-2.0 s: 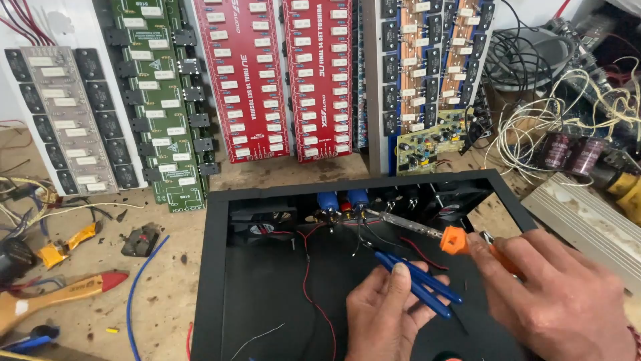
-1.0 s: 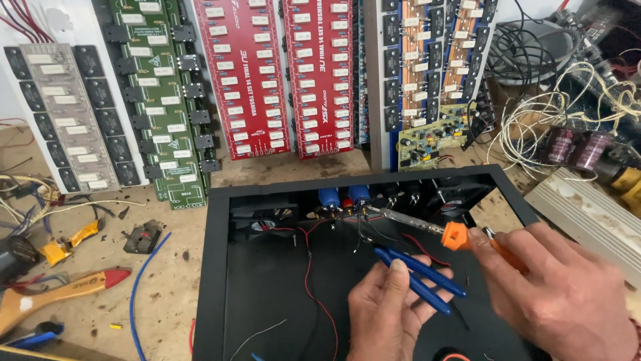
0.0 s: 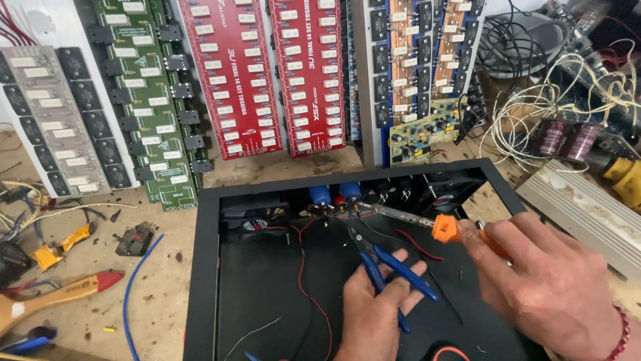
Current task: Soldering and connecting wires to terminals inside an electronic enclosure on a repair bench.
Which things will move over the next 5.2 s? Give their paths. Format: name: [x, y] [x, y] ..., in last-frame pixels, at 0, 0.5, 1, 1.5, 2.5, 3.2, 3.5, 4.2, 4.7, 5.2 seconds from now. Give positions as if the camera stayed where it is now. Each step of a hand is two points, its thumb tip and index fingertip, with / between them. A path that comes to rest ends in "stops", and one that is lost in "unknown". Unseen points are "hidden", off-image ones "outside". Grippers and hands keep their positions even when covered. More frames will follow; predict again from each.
orange-handled soldering iron: [447, 229] [447, 226] [450, 226] [452, 228] [453, 227] [452, 227] [456, 227] [455, 226] [452, 229] [477, 208]
blue-handled wire cutters: [386, 269] [381, 294] [343, 308] [375, 259] [369, 250] stops
left hand: [406, 271]/[402, 253] [412, 304]/[393, 307] [360, 329]/[351, 322] [378, 279]/[394, 276] [376, 256]/[379, 250] [376, 248]/[386, 249] stops
right hand: [482, 242]/[466, 228] [478, 235]/[471, 229] [480, 236]/[473, 225] [478, 233]/[481, 234] [482, 231]/[482, 232] [479, 235]/[480, 232] [484, 231]/[483, 232] [488, 240]/[477, 227] [484, 244]/[473, 230] [501, 237]/[508, 210]

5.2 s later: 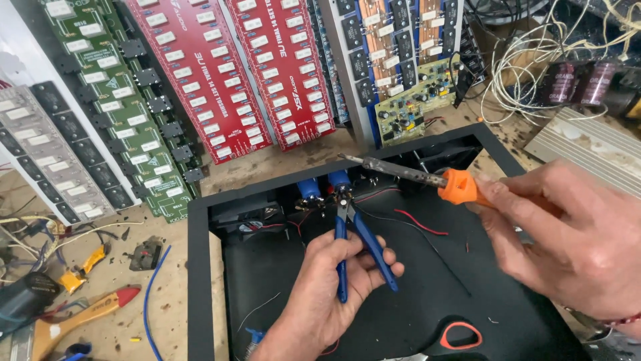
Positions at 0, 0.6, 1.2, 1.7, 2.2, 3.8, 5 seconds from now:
orange-handled soldering iron: [459, 187] [463, 188] [466, 188] [467, 186] [462, 187] [622, 199] hidden
blue-handled wire cutters: [355, 241] [355, 241] [359, 243] [365, 259] [361, 262] [348, 261] [337, 226]
left hand: [361, 237]/[370, 238] [361, 239]/[371, 238] [360, 248]/[362, 247] [368, 272]/[373, 266] [366, 273]/[371, 269] [353, 283]/[365, 270] [326, 245]/[336, 249]
right hand: [488, 214]/[490, 185] [496, 219]/[492, 180] [495, 214]/[495, 180] [492, 208]/[493, 179] [487, 212]/[485, 178] [613, 215]/[629, 193] unknown

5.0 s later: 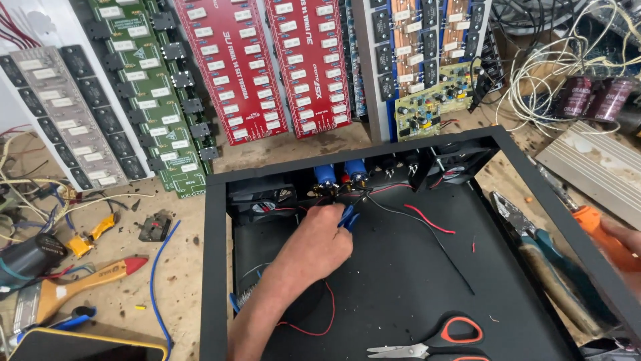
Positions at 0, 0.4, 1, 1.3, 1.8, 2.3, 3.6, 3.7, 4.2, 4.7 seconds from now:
orange-handled soldering iron: hidden hidden [549, 212] [523, 210] [477, 209] [477, 211] [483, 212] [484, 210] [486, 206] [489, 203]
blue-handled wire cutters: [347, 215] [347, 213] [350, 215] [345, 223] [349, 249] [352, 239] [334, 232] [331, 237] [332, 246] [355, 247]
left hand: [334, 232]/[344, 237] [340, 229]/[347, 246] [338, 242]/[347, 247] [332, 248]/[341, 254] [347, 274]/[363, 272] [368, 257]/[344, 241] [328, 245]/[314, 224] [340, 257]/[309, 232] [347, 251]/[348, 265] [359, 252]/[370, 258]

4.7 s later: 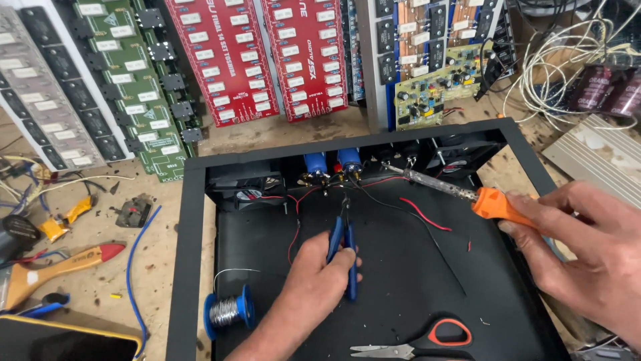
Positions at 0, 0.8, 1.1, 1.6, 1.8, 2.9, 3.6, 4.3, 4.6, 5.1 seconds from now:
orange-handled soldering iron: [492, 204] [490, 202] [490, 203] [491, 203] [491, 203] [488, 204] [454, 164] [438, 153] [437, 153] [441, 147]
blue-handled wire cutters: [344, 243] [342, 229] [343, 230] [341, 231] [345, 226] [345, 221] [339, 218] [333, 215] stops
left hand: [347, 249]/[359, 255] [338, 251]/[333, 262] [339, 254]/[333, 261] [336, 251]/[348, 259] [341, 245]/[338, 256] [340, 243]/[338, 253] [334, 239]/[328, 252] [330, 236]/[325, 249] stops
right hand: [512, 224]/[512, 197] [511, 221]/[512, 192] [513, 220]/[512, 193] [514, 223]/[513, 194] [514, 223]/[513, 194] [516, 225]/[506, 194] [490, 181]/[467, 149] [476, 165]/[444, 136] [471, 162]/[442, 140] [481, 159]/[448, 134]

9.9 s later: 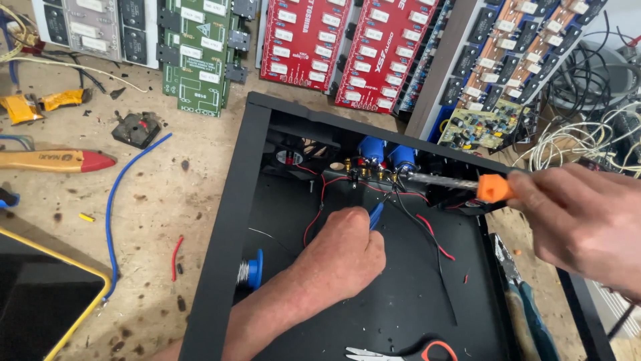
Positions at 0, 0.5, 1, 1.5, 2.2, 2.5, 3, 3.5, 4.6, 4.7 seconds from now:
orange-handled soldering iron: [493, 189] [497, 194] [496, 193] [497, 193] [493, 192] [493, 192] [493, 193] [495, 191] [508, 195] [527, 203]
right hand: [525, 198]/[513, 176] [521, 193]/[517, 179] [521, 201]/[518, 179] [523, 203]/[519, 183] [521, 204]/[513, 182] [523, 205]/[513, 182] [518, 201]/[511, 182] [523, 201]/[515, 181] [529, 207]/[525, 182] [547, 216]/[544, 195]

